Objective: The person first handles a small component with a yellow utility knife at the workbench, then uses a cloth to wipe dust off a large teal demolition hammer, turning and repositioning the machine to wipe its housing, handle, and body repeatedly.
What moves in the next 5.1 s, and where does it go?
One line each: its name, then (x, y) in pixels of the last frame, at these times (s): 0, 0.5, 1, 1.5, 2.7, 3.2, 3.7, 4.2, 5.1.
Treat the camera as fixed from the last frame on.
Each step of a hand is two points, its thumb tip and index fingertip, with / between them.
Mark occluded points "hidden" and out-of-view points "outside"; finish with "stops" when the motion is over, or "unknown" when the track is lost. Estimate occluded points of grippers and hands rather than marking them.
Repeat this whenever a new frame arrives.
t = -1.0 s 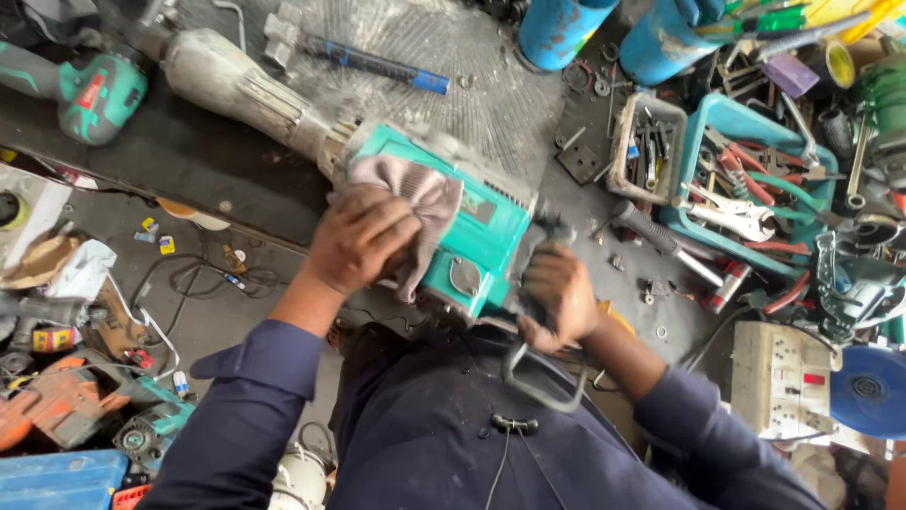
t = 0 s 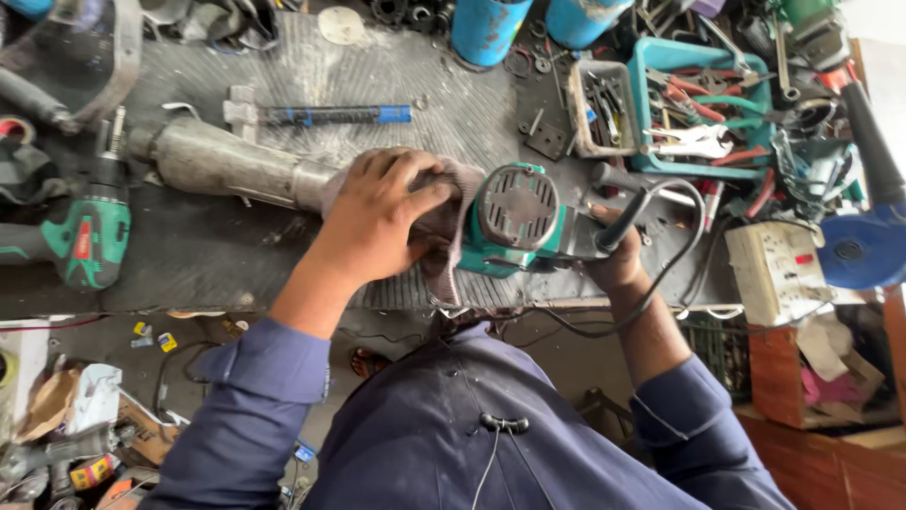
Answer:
pinkish-grey cloth: (439, 213) (410, 220) (488, 262) (492, 257) (555, 247) (462, 266) (452, 364) (635, 214) (507, 176)
left hand: (427, 245)/(448, 195) (454, 270)/(457, 240) (509, 270)/(520, 252) (496, 257)/(486, 258) (538, 227)/(541, 176) (437, 280)/(447, 262) (408, 339)/(409, 325) (618, 255)/(594, 179) (541, 239)/(494, 191)
right hand: (590, 212)/(573, 220) (591, 207)/(562, 242) (568, 210)/(547, 249) (566, 202)/(544, 237) (583, 204)/(532, 221) (582, 210)/(536, 247) (719, 133)/(706, 114) (656, 164)/(639, 128) (547, 176)/(522, 179)

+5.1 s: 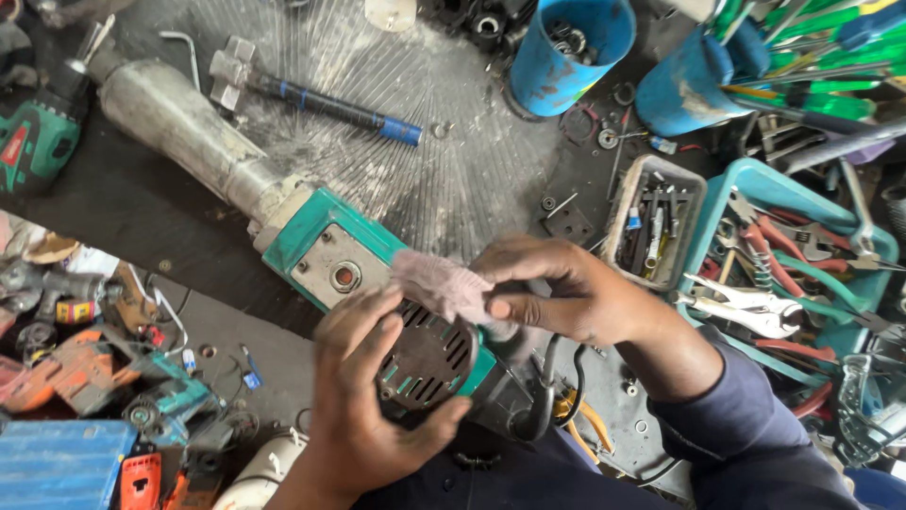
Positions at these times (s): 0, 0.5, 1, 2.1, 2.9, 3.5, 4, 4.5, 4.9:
large teal demolition hammer: (335, 265) (335, 265) (335, 265) (335, 265) (360, 251) (355, 262) (357, 249) stops
pinkish-grey cloth: (453, 290) (424, 272) (625, 246) (222, 487) (179, 438) (227, 396) (301, 289) (360, 287) (370, 266)
left hand: (450, 390)/(390, 327) (468, 388)/(386, 313) (467, 375)/(402, 289) (178, 491)/(249, 471) (204, 442)/(255, 410) (280, 376)/(272, 340) (336, 298)/(319, 278) (461, 349)/(454, 270) (389, 273)/(399, 253)
right hand: (498, 316)/(471, 300) (465, 291)/(404, 267) (651, 262)/(644, 244) (315, 477)/(309, 447) (508, 355)/(521, 327) (502, 354)/(505, 376) (515, 327)/(518, 351) (513, 326)/(511, 343) (512, 329)/(505, 343)

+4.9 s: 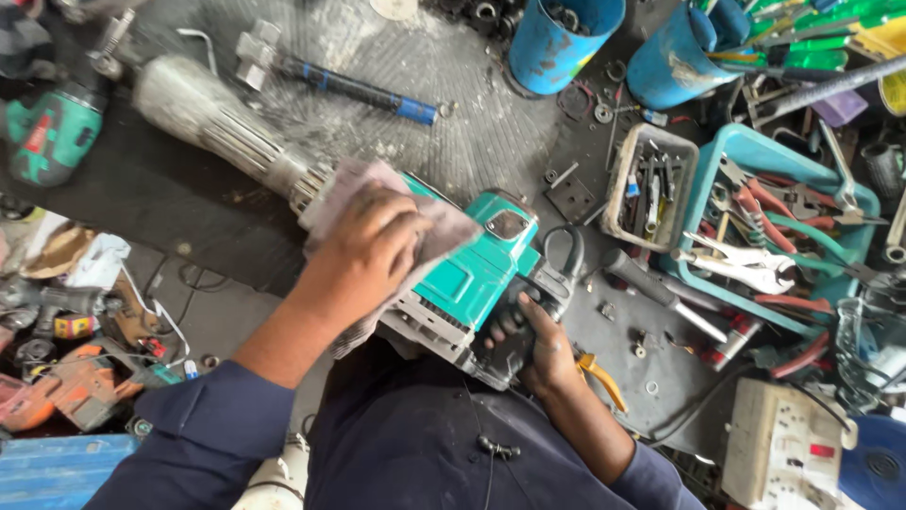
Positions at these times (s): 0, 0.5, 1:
pinkish-grey cloth: (389, 234) (394, 251) (408, 247)
left hand: (407, 241)/(416, 220) (433, 212)/(433, 198) (437, 250)/(429, 179)
right hand: (523, 297)/(516, 312) (572, 312)/(578, 325) (522, 319)/(548, 293)

